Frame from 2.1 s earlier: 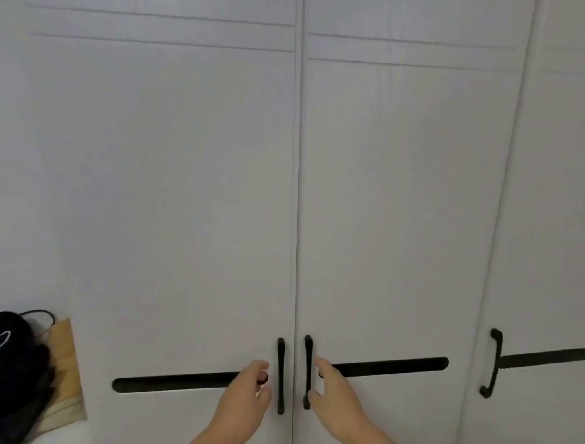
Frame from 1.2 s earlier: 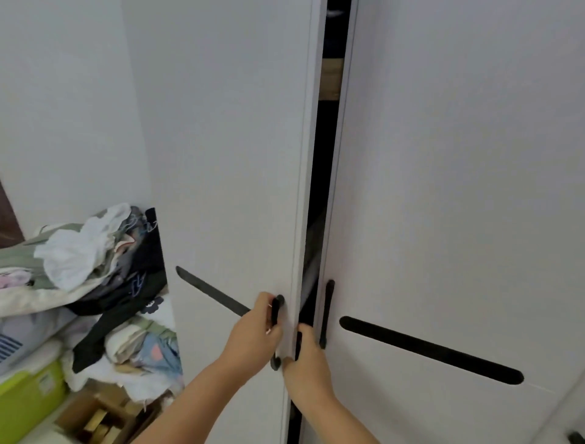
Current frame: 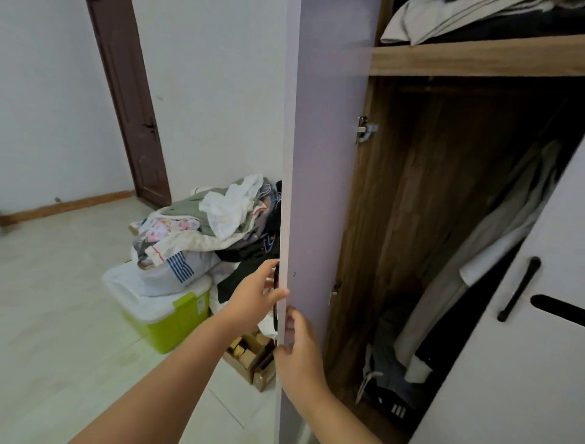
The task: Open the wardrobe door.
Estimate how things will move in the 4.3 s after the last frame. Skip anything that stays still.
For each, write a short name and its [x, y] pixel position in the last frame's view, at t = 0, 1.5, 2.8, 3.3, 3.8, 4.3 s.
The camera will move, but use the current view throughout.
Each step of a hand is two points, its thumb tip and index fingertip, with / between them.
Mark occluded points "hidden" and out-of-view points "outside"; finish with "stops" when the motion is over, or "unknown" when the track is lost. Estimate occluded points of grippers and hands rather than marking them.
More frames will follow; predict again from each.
left wardrobe door, white and lilac: [318, 211] [332, 192] stops
right wardrobe door, white and lilac: [526, 343] [526, 343] outside outside outside hidden
left hand: [286, 288]/[288, 261] [308, 296]/[301, 306] [489, 296]/[511, 297] [556, 384]/outside outside outside
right hand: [273, 341]/[282, 304] [375, 329]/[367, 332] [505, 309]/[520, 300] [553, 400]/outside outside unknown

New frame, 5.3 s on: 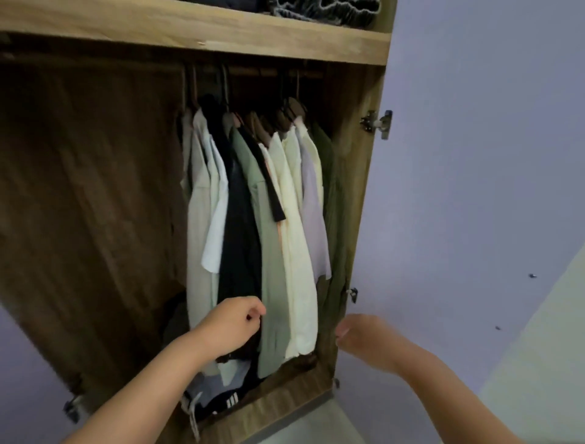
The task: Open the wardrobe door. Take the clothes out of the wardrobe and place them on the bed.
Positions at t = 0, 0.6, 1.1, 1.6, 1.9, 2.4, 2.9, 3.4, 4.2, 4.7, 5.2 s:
beige blazer on white hanger: [198, 233] [198, 233] [198, 233] [179, 206] [181, 191] [233, 215] [305, 272] [471, 372] hidden hidden hidden
left hand: [259, 314]/[269, 311] [170, 252]/[178, 244] [177, 184]/[179, 165] [150, 165]/[163, 155] [133, 141]/[144, 130] [174, 128]/[176, 118] [260, 170]/[256, 178] [453, 239]/[429, 243] unknown
right hand: [337, 334]/[331, 329] [198, 202]/[188, 186] [186, 163]/[191, 145] [164, 143]/[162, 125] [177, 134]/[167, 111] [229, 165]/[214, 148] [355, 217]/[353, 218] outside unknown

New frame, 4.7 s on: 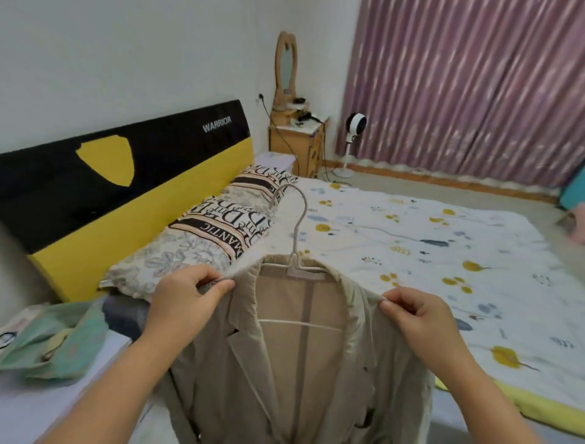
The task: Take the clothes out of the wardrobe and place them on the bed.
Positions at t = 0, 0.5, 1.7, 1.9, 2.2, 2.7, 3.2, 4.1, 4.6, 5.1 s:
beige blazer on white hanger: [297, 371] [332, 329] [330, 333] [329, 337] [321, 338] [321, 338] [321, 338] hidden hidden hidden
left hand: [229, 282]/[223, 286] [304, 239]/[300, 243] [324, 276]/[321, 265] [324, 280]/[319, 270] [322, 280]/[319, 270] [314, 247]/[313, 251] [258, 247]/[256, 247] outside unknown
right hand: [379, 304]/[377, 315] [398, 273]/[394, 276] [366, 272]/[365, 274] [355, 277]/[360, 274] [346, 286]/[354, 279] [343, 255]/[341, 258] [306, 248]/[303, 247] [157, 393]/[131, 386] unknown

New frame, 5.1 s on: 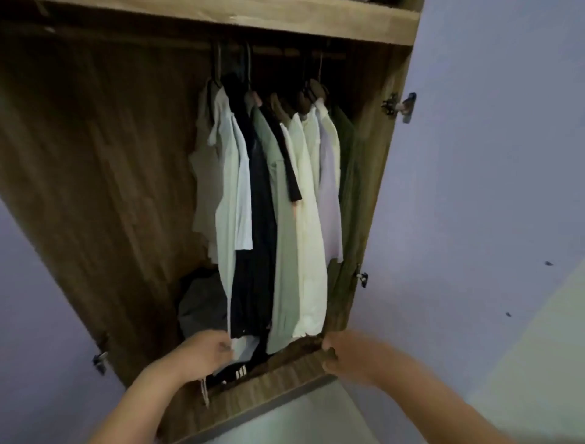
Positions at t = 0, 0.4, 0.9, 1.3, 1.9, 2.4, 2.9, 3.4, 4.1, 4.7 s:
pale green zip jacket on black hanger: [225, 215] [225, 215] [225, 215] [212, 191] [209, 178] [223, 178] [276, 230] [360, 322] outside hidden
left hand: [235, 349]/[237, 349] [203, 337]/[200, 343] [224, 192]/[219, 185] [202, 163]/[207, 157] [183, 134]/[186, 124] [162, 138]/[167, 130] [207, 136]/[206, 117] [306, 215]/[295, 230] [454, 351]/[429, 348] unknown
right hand: [323, 356]/[324, 349] [299, 301]/[298, 301] [226, 160]/[227, 135] [192, 119]/[192, 127] [208, 105]/[199, 85] [221, 112]/[209, 92] [317, 173]/[290, 159] [445, 268]/[421, 257] outside unknown

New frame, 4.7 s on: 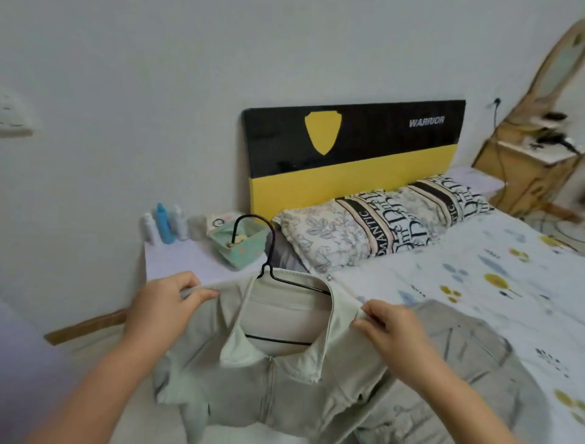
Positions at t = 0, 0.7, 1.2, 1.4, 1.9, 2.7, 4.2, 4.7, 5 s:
pale green zip jacket on black hanger: [270, 385] [438, 362] [488, 338] [502, 338] [471, 358] [458, 362] [458, 362] hidden hidden
left hand: [216, 289]/[198, 300] [426, 269]/[412, 268] [498, 263]/[485, 262] [497, 266]/[496, 259] [461, 329]/[467, 315] [456, 335]/[458, 323] [288, 325]/[278, 317] outside outside
right hand: [351, 322]/[372, 333] [559, 386]/[582, 409] outside outside [552, 357]/[550, 363] [502, 369]/[513, 367] [403, 323]/[395, 312] [295, 394]/[279, 376] outside

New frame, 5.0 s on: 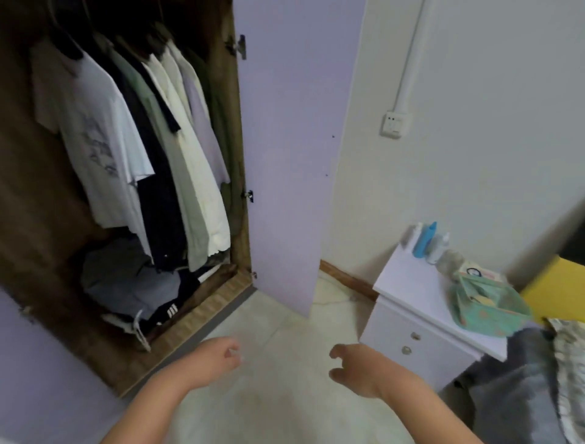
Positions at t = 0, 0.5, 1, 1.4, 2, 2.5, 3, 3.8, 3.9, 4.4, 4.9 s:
white printed T-shirt on pink hanger: [99, 146] [99, 146] [99, 146] [99, 146] [114, 147] [94, 128] [132, 143] [221, 208] [228, 206] [283, 221] [371, 286]
left hand: [241, 354]/[240, 343] [180, 295]/[178, 292] [158, 247]/[159, 252] [123, 195]/[121, 195] [85, 94]/[86, 80] [53, 74]/[52, 56] [64, 85]/[72, 77] [159, 108]/[153, 124] [172, 108]/[166, 126] [250, 128]/[243, 141] [375, 171]/[365, 181]
right hand: [328, 363]/[327, 345] [240, 291]/[240, 282] [212, 212]/[211, 212] [143, 142]/[135, 141] [79, 68]/[72, 61] [58, 49]/[47, 38] [115, 75]/[101, 65] [259, 129]/[247, 122] [272, 131]/[263, 124] [331, 165]/[331, 170] [477, 261]/[475, 269]

